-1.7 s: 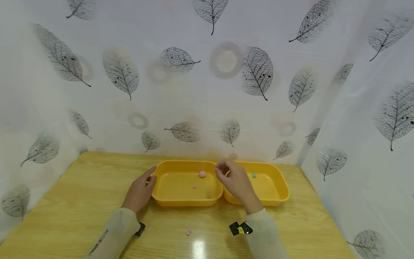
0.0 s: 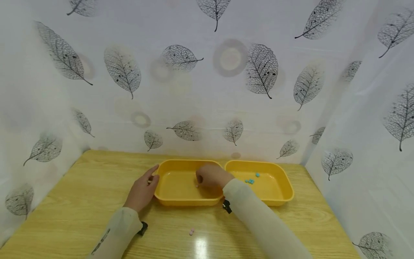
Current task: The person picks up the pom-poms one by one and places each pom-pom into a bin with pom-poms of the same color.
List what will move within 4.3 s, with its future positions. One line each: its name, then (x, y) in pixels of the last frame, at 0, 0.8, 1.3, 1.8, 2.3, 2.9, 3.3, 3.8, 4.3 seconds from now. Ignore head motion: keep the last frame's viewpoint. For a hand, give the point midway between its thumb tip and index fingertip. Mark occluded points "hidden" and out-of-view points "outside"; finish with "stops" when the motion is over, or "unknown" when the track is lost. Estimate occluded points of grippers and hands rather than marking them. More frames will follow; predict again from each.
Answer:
right hand: (199, 185) (206, 183) (206, 193) (196, 224) (193, 235) (193, 237) (195, 231) (196, 222) (204, 204)

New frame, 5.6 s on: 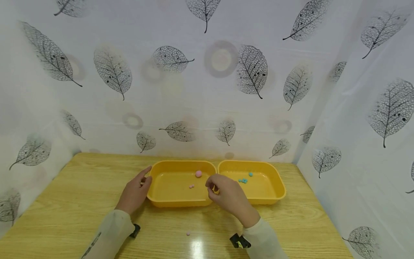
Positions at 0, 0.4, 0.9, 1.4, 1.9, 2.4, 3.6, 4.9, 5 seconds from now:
right hand: (208, 190) (207, 190) (208, 190) (208, 190) (208, 191) (208, 191) (202, 182) (200, 183) (200, 188)

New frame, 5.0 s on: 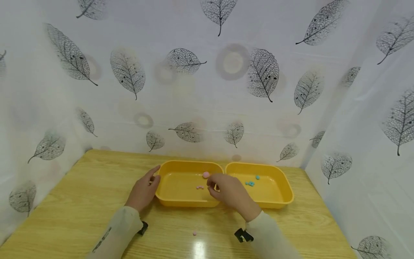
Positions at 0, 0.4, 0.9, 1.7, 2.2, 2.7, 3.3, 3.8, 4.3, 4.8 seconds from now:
small pink pom-pom: (195, 234) (195, 234) (193, 233) (193, 233) (196, 215) (212, 187) (215, 185) stops
right hand: (208, 189) (195, 226) (193, 236) (194, 236) (198, 217) (212, 188) (216, 186) stops

